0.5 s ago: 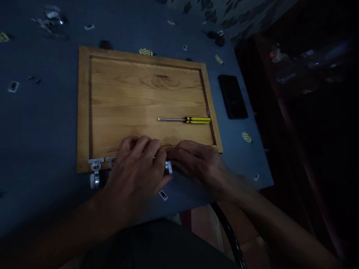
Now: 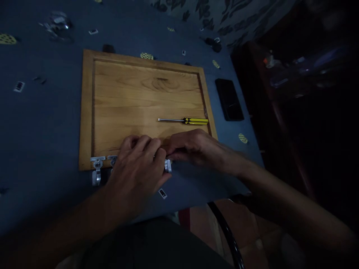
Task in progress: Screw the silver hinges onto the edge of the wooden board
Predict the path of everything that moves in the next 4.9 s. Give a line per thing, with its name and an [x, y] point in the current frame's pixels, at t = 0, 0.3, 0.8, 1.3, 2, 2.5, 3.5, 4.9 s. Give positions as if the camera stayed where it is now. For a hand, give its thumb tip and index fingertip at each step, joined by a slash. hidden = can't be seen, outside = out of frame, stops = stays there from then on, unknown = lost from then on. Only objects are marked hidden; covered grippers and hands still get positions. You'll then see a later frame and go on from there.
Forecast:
yellow and black screwdriver: [186, 120] [186, 120] [186, 120] [186, 120] [186, 120] [187, 120] [229, 150] [224, 156]
right hand: [165, 156]/[166, 159] [164, 156]/[165, 158] [168, 159]/[165, 163] [165, 161]/[164, 161] [186, 147]/[183, 129] [195, 125]/[192, 121] [237, 147]/[239, 143] [221, 157]/[229, 147]

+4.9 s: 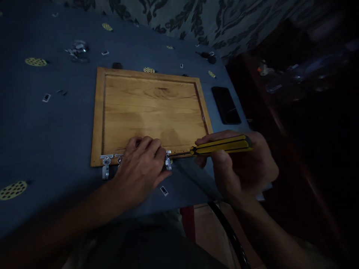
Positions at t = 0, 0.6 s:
right hand: [210, 151]/[215, 142] [199, 153]/[196, 142]

